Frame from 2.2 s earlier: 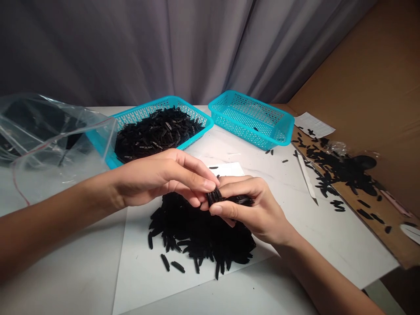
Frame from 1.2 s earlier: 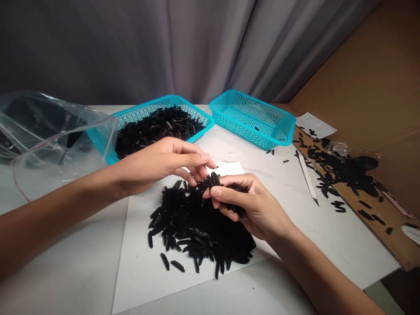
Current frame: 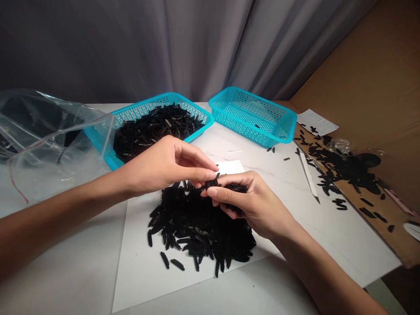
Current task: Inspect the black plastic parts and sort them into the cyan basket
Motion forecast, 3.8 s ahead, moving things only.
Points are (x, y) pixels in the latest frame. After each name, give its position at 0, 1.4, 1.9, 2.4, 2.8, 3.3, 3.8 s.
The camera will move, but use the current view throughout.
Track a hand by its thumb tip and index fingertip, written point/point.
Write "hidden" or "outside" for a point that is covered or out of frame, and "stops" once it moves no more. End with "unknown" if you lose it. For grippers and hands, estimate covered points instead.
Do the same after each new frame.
handful of black plastic parts: (232, 195) (236, 198) (240, 201) (241, 204) (243, 190) (240, 193) (237, 193)
small stack of black plastic strips: (211, 182) (219, 181) (222, 184) (224, 181) (225, 178) (225, 175) (226, 172)
left hand: (218, 179)/(220, 175) (219, 180)/(223, 187) (212, 203)/(232, 215) (215, 196)/(230, 211) (229, 170)/(222, 183) (222, 174)/(204, 201) (224, 171)/(204, 197)
right hand: (204, 191)/(208, 202) (218, 170)/(219, 192) (218, 179)/(223, 203) (223, 179)/(226, 202) (224, 170)/(223, 190) (227, 173)/(224, 195) (230, 169)/(219, 190)

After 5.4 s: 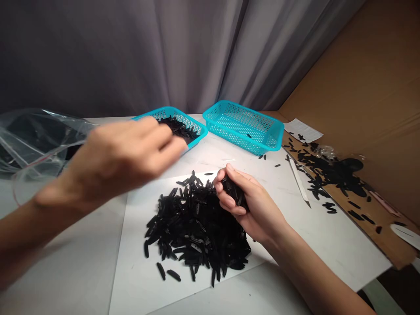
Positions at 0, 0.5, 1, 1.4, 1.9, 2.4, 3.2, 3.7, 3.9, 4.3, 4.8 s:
handful of black plastic parts: (234, 191) (225, 196) (220, 199) (222, 196) (227, 191) (231, 190) (230, 193) (229, 195) (228, 194) (228, 199) (219, 195)
black plastic strip: hidden hidden (207, 180) (203, 175) (206, 179) (211, 175) (212, 174) (211, 175) (201, 158) hidden hidden
left hand: (180, 152)/(161, 166) (203, 181)/(206, 177) (202, 181)/(205, 182) (203, 177)/(206, 177) (208, 182)/(206, 179) (205, 174)/(209, 175) (205, 171)/(206, 176) (207, 171)/(204, 183) (191, 151)/(188, 158) (207, 196)/(211, 195) (190, 188)/(191, 191)
right hand: (222, 164)/(219, 180) (215, 173)/(209, 176) (207, 177)/(203, 190) (209, 175)/(203, 185) (209, 177)/(207, 185) (214, 176)/(211, 180) (215, 174)/(210, 187) (213, 176)/(210, 188) (213, 175)/(208, 185) (210, 175)/(213, 192) (198, 186)/(198, 200)

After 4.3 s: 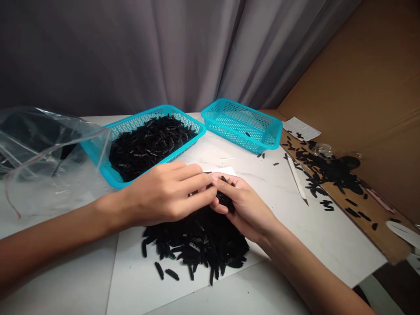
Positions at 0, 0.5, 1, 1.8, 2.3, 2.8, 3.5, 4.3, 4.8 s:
handful of black plastic parts: (226, 198) (218, 194) (207, 201) (210, 202) (207, 207) (208, 207) (208, 209) (208, 217) (208, 210)
cyan basket filled with black parts: (146, 144) (146, 144) (146, 144) (146, 144) (146, 144) (146, 144) (139, 153) stops
black plastic strip: hidden (195, 189) (183, 199) (186, 205) (184, 207) (164, 176) hidden hidden hidden
left hand: (205, 195)/(209, 194) (188, 186)/(189, 190) (179, 194)/(178, 205) (179, 203)/(182, 202) (178, 205)/(178, 215) (152, 178)/(153, 190) (156, 185)/(139, 189) (184, 208)/(195, 207) (187, 197)/(188, 195)
right hand: (208, 174)/(211, 191) (196, 185)/(196, 199) (190, 195)/(185, 201) (189, 199)/(186, 204) (185, 202)/(187, 214) (187, 194)/(187, 211) (193, 186)/(186, 204) (199, 191)/(188, 196) (184, 205)/(186, 202)

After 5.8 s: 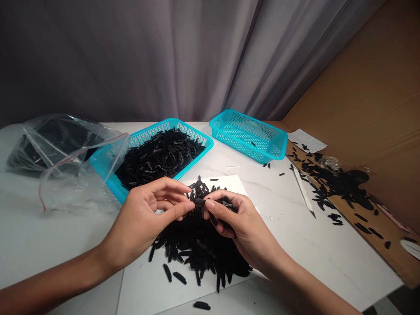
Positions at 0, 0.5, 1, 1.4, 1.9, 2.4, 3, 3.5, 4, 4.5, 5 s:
handful of black plastic parts: (224, 212) (222, 213) (225, 212) (224, 209) (221, 212) (222, 210) (222, 211) (218, 213) (217, 214) stops
left hand: (196, 201)/(189, 193) (197, 202)/(191, 196) (198, 207)/(198, 201) (196, 203)/(196, 201) (197, 206)/(197, 203) (200, 210)/(195, 202) (196, 209)/(195, 203) (195, 212)/(193, 197) (196, 212)/(193, 199) (199, 216)/(193, 199) (198, 216)/(190, 200)
right hand: (202, 201)/(204, 209) (197, 207)/(201, 212) (200, 208)/(200, 207) (202, 204)/(199, 206) (195, 212)/(199, 215) (197, 209)/(202, 218) (195, 211)/(199, 213) (193, 210)/(198, 216) (195, 204)/(199, 218) (196, 204)/(203, 220) (194, 207)/(200, 222)

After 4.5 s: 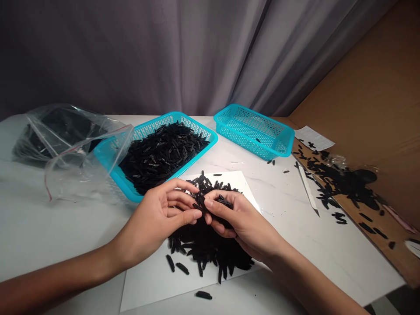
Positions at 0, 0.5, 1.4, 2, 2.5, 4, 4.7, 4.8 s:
left hand: (203, 211)/(197, 194) (203, 210)/(194, 194) (201, 210)/(199, 206) (200, 211)/(198, 204) (199, 211)/(206, 204) (198, 207)/(198, 200) stops
right hand: (201, 198)/(207, 214) (200, 201)/(205, 216) (204, 212)/(209, 215) (200, 215)/(205, 218) (202, 216)/(206, 218) (201, 212)/(205, 209) (200, 210)/(203, 204) (201, 209)/(201, 203)

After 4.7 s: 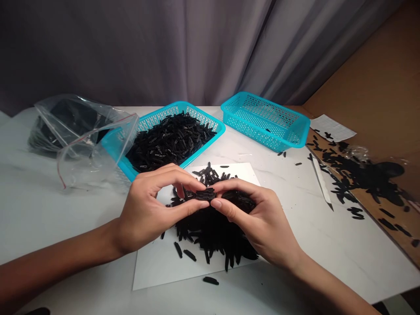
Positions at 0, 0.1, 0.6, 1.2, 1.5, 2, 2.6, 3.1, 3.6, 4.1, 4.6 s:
small stack of black plastic strips: (205, 194) (205, 195) (207, 196) (208, 199) (207, 197) (207, 195) (207, 196) (207, 199) (207, 205) (203, 205) (206, 208)
left hand: (205, 200)/(205, 191) (206, 201)/(205, 192) (206, 202)/(204, 191) (211, 202)/(208, 202) (209, 204)/(208, 192) (207, 197)/(211, 190) (207, 196)/(211, 193) (208, 194)/(205, 207) (209, 197)/(192, 220) (205, 191)/(187, 221) (201, 214)/(184, 222)
right hand: (208, 200)/(210, 194) (209, 200)/(209, 194) (216, 200)/(208, 187) (214, 201)/(208, 200) (210, 196)/(209, 201) (207, 199)/(211, 204) (207, 203)/(213, 209) (207, 203)/(217, 211) (205, 209)/(215, 215) (209, 210)/(215, 216) (208, 214)/(207, 215)

